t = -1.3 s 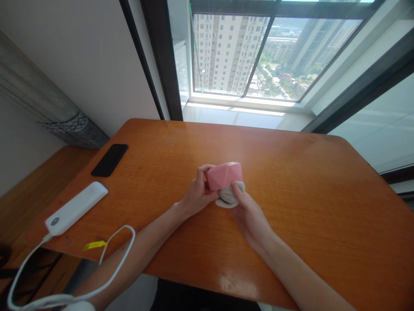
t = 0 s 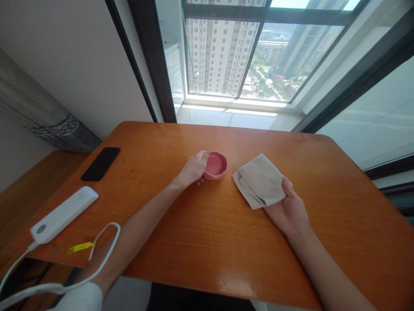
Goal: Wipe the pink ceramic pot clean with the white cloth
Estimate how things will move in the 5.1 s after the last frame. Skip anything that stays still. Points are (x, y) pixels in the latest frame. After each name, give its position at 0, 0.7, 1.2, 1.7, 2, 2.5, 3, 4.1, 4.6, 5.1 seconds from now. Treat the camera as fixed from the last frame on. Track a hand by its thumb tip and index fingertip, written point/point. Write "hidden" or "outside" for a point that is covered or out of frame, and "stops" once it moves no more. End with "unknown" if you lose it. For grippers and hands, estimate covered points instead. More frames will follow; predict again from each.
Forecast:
white cloth: (261, 181) (252, 186) (216, 220) (216, 220) (218, 221) (200, 210) (204, 240) (199, 243) (209, 217) (211, 218)
left hand: (209, 152)/(210, 158) (207, 148)/(209, 154) (186, 179)/(196, 181) (208, 222)/(201, 217) (215, 244)/(211, 221) (194, 190)/(192, 197) (158, 219)/(161, 223) (152, 218)/(157, 217) (177, 205)/(184, 193) (198, 242)/(203, 212)
right hand: (283, 177)/(271, 172) (273, 179)/(260, 174) (237, 190)/(232, 182) (228, 203)/(217, 198) (232, 205)/(220, 204) (225, 254)/(217, 232) (255, 231)/(247, 225) (251, 238)/(247, 241) (255, 213)/(248, 196) (231, 225)/(221, 208)

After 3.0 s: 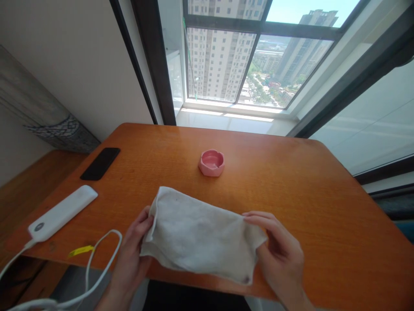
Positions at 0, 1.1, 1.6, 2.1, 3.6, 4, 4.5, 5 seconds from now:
white cloth: (202, 236) (198, 240) (207, 215) (209, 218) (207, 224) (207, 224) (202, 227) (203, 202)
left hand: (159, 216)/(161, 220) (153, 215)/(157, 215) (176, 204)/(184, 192) (196, 241)/(201, 211) (192, 234)/(199, 207) (173, 280)/(180, 245) (143, 267)/(154, 268) (173, 187)/(171, 188)
right hand: (250, 228)/(243, 221) (247, 235)/(243, 238) (251, 212)/(245, 196) (228, 224)/(219, 207) (234, 244)/(227, 217) (244, 279)/(232, 257) (261, 275)/(255, 275) (236, 186)/(235, 188)

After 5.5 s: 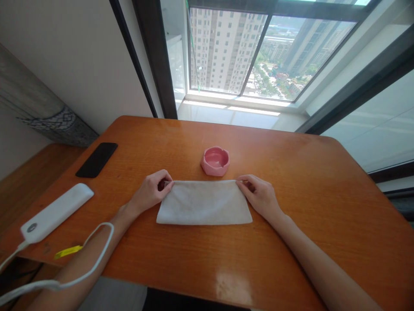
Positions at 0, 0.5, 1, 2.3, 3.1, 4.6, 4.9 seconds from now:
white cloth: (204, 203) (205, 202) (205, 201) (204, 207) (218, 259) outside (210, 224)
left hand: (174, 183)/(170, 185) (171, 181)/(173, 179) (204, 207)/(208, 185) (166, 234)/(172, 238) (189, 307)/(194, 309) outside (204, 171)/(202, 174)
right hand: (239, 182)/(238, 183) (240, 181)/(238, 181) (209, 208)/(207, 185) (210, 265)/(191, 247) outside/(239, 309) outside (232, 182)/(235, 189)

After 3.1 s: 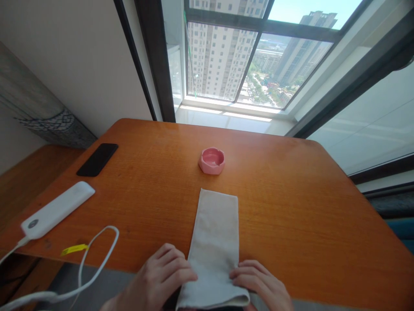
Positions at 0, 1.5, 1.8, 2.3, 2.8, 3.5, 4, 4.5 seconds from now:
white cloth: (215, 248) (245, 299) (208, 218) (207, 215) (206, 228) (204, 237) stops
left hand: (189, 289)/(194, 290) (193, 290)/(200, 282) (202, 169)/(200, 173) (201, 169)/(198, 170) (176, 239)/(187, 239) (169, 262)/(184, 253) (203, 227)/(209, 203) (202, 231)/(210, 203)
right hand: (242, 297)/(234, 289) (289, 289)/(269, 278) (227, 179)/(230, 186) (228, 174)/(227, 175) (241, 246)/(228, 242) (230, 276)/(220, 263) (212, 229)/(214, 204) (213, 231)/(214, 205)

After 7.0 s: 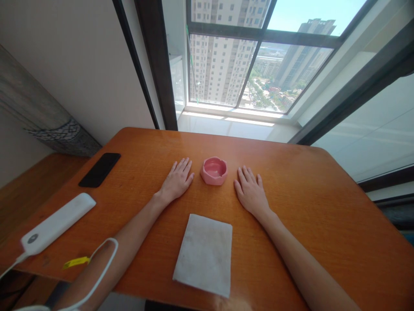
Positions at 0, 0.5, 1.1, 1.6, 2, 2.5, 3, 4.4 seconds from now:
pink ceramic pot: (214, 171) (214, 171) (273, 166) (297, 173) stops
white cloth: (205, 254) (205, 254) (205, 254) (205, 254) (205, 254) (263, 230) (318, 215) (320, 216)
right hand: (237, 181)/(238, 170) (233, 180)/(234, 166) (265, 177)/(273, 177) (290, 178)/(299, 180) (251, 202)/(254, 186) (279, 221)/(283, 227) (331, 208)/(343, 201) (230, 179)/(231, 168)

